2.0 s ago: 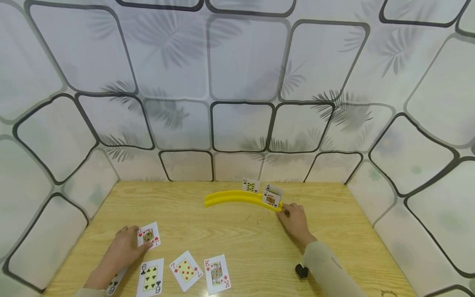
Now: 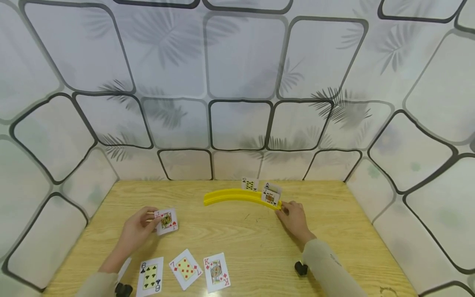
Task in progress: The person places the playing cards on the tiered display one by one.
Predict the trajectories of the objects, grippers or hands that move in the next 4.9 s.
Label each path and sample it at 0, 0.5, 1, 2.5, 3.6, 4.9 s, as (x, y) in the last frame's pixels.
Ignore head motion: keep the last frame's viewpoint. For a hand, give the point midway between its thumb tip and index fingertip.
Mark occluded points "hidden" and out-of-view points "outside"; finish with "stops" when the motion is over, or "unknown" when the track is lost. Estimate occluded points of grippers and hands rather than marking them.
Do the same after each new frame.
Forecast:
jack of hearts playing card: (166, 221) (178, 212) (196, 206) (236, 193) (249, 191) (249, 192)
left hand: (161, 215) (173, 207) (192, 201) (233, 188) (245, 187) (245, 188)

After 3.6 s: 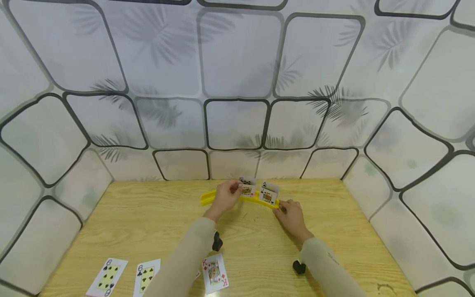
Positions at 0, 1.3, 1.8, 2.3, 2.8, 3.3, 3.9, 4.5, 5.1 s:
left hand: (243, 187) (242, 188) (242, 188) (240, 187) (227, 193) (199, 199) (151, 221) (116, 257) (115, 268)

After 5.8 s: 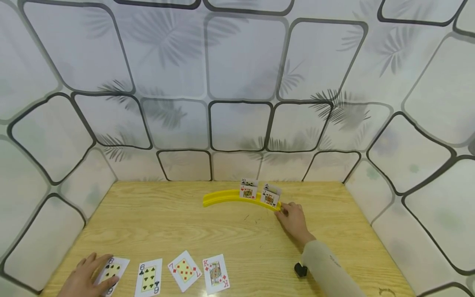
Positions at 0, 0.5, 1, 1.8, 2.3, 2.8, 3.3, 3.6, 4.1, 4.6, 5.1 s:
six of spades playing card: (110, 275) (109, 275) (109, 274) (143, 233) (167, 218) (187, 208) (202, 197) (209, 194) (217, 186) (224, 184) (226, 183)
left hand: (117, 266) (115, 266) (111, 253) (139, 226) (160, 213) (181, 202) (195, 194) (203, 189) (211, 183) (219, 180) (221, 180)

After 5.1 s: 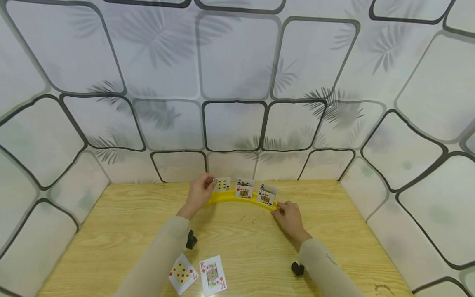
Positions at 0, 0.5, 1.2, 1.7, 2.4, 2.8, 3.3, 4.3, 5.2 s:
left hand: (216, 181) (218, 182) (218, 182) (204, 192) (173, 225) (151, 245) (146, 271) (146, 273) (136, 267)

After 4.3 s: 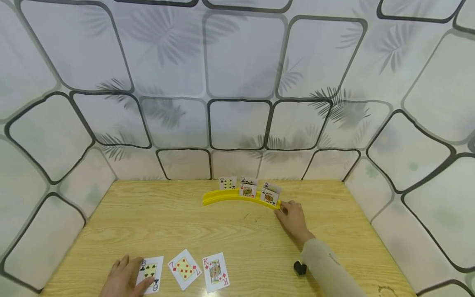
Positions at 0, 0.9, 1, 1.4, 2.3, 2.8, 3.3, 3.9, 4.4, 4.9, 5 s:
six of clubs playing card: (150, 275) (147, 274) (147, 274) (150, 268) (174, 232) (188, 221) (205, 212) (216, 199) (220, 195) (223, 192) (224, 192)
left hand: (150, 268) (141, 262) (140, 262) (142, 257) (168, 225) (181, 215) (199, 207) (211, 196) (215, 192) (218, 190) (218, 190)

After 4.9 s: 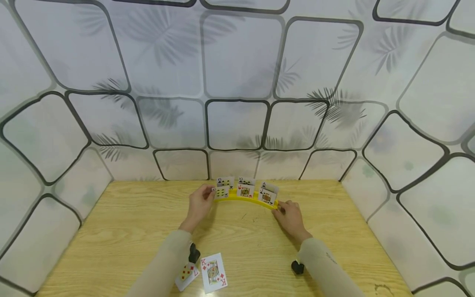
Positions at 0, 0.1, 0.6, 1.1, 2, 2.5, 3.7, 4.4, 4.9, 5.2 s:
left hand: (216, 190) (216, 190) (220, 188) (223, 188) (222, 189) (221, 189) (205, 201) (178, 238) (175, 266) (179, 269)

